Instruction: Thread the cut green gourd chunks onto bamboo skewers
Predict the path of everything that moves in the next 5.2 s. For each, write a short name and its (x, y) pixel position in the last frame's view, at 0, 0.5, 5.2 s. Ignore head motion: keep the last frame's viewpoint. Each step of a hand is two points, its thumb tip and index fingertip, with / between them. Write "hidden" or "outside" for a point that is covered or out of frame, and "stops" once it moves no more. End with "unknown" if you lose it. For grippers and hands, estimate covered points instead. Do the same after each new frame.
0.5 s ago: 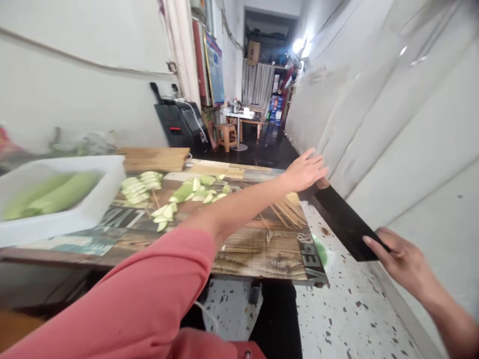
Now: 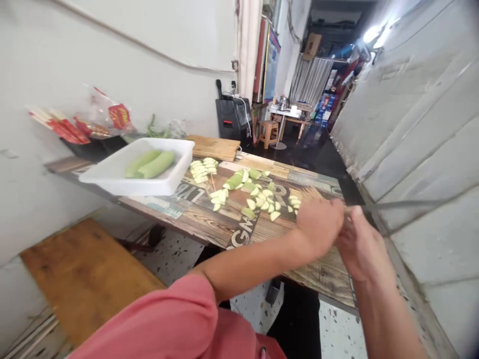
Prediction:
cleaver with wooden handle: (385, 206) (315, 205) (310, 229)
left hand: (338, 210)/(332, 210) (253, 215)/(254, 208) unknown
right hand: (355, 211)/(341, 215) (316, 230)/(324, 242) (337, 254)/(338, 243)

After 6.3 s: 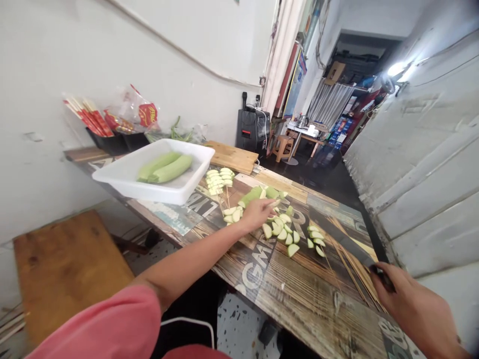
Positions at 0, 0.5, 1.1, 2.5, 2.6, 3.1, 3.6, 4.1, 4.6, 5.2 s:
cleaver with wooden handle: (352, 249) (290, 180) (274, 181) stops
bamboo skewer with gourd slices: (317, 237) (317, 237) (317, 237) (317, 237) (317, 237) (323, 231) (347, 227) (331, 226) (329, 225) (324, 227)
thin gourd sliver: (275, 202) (287, 223) (290, 227) hidden hidden hidden hidden hidden hidden hidden
left hand: (276, 207)/(278, 203) (285, 225)/(288, 226) (286, 229)/(290, 231) (326, 233)/(326, 230) (320, 235)/(321, 234) (308, 239)/(307, 236) (301, 220)/(300, 216) (287, 213)/(293, 207) (293, 217)/(290, 208) (292, 205)/(286, 209)
right hand: (373, 273)/(375, 265) (297, 190)/(302, 185) (287, 190)/(288, 180) (420, 301)/(411, 297) (378, 280)/(372, 281) (335, 251)/(330, 252) (345, 245)/(344, 246) (336, 244)/(330, 243) (336, 244)/(329, 243) (329, 248)/(325, 248)

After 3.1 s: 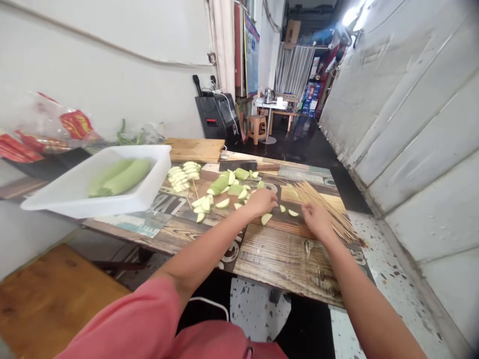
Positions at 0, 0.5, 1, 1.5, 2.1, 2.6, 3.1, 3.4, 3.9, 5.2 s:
bamboo skewer with gourd slices: (293, 194) (308, 184) (295, 187) (294, 186) (289, 189) (271, 204) (272, 202) (272, 203) (271, 203) (267, 200)
left hand: (279, 205)/(279, 203) (269, 190)/(270, 186) (259, 188)/(265, 181) (265, 190)/(262, 182) (258, 178)/(255, 183) (250, 172)/(250, 171) (252, 176)/(252, 175) stops
right hand: (305, 208)/(302, 210) (307, 199)/(309, 201) (299, 201)/(297, 202) (299, 201)/(296, 202) (293, 206)/(292, 207) (277, 217)/(278, 220) (279, 217)/(277, 217) (279, 217)/(276, 217) (278, 217)/(275, 216) (271, 215)/(270, 215)

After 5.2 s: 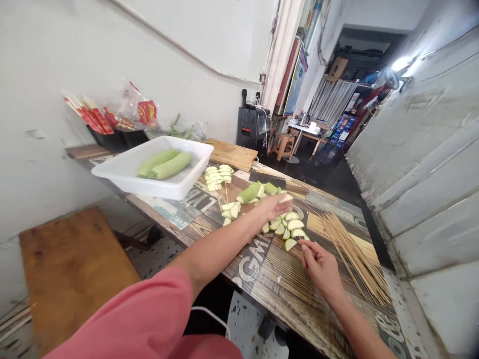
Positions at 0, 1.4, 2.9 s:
bamboo skewer with gourd slices: (296, 226) (291, 221) (302, 212)
pale green gourd slice: (286, 198) (284, 198) (296, 195)
right hand: (301, 244)/(296, 243) (294, 238)/(289, 237) (312, 233)/(305, 232)

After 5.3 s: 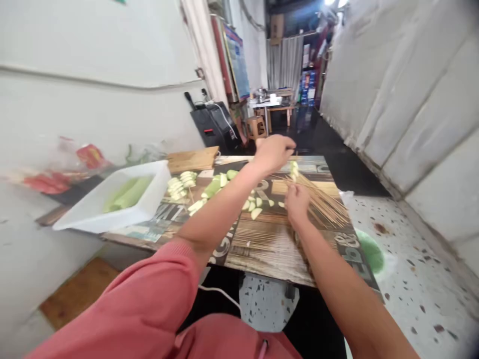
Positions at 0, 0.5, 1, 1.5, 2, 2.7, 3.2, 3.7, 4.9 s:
bamboo skewer with gourd slices: hidden (279, 174) (264, 183) (248, 192) stops
left hand: (292, 153)/(296, 150) (237, 208)/(242, 200) (243, 183)/(243, 178) (231, 171)/(231, 170) stops

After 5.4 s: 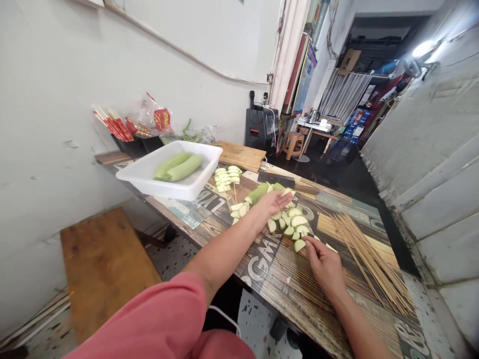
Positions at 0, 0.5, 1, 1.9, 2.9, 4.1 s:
bamboo skewer with gourd slices: (299, 222) (300, 223) (300, 223) (301, 224) (323, 216) (302, 221)
pale green gourd slice: (288, 191) (289, 192) (290, 194) (292, 199) (319, 199) (298, 210)
left hand: (285, 191)/(285, 191) (286, 191)/(287, 191) (289, 193)/(290, 192) (291, 197)/(291, 196) (292, 208)/(295, 205) (298, 194)/(301, 198)
right hand: (307, 243)/(302, 239) (306, 243)/(301, 238) (307, 243)/(302, 239) (307, 243)/(303, 239) (325, 235)/(320, 231) (310, 241)/(304, 236)

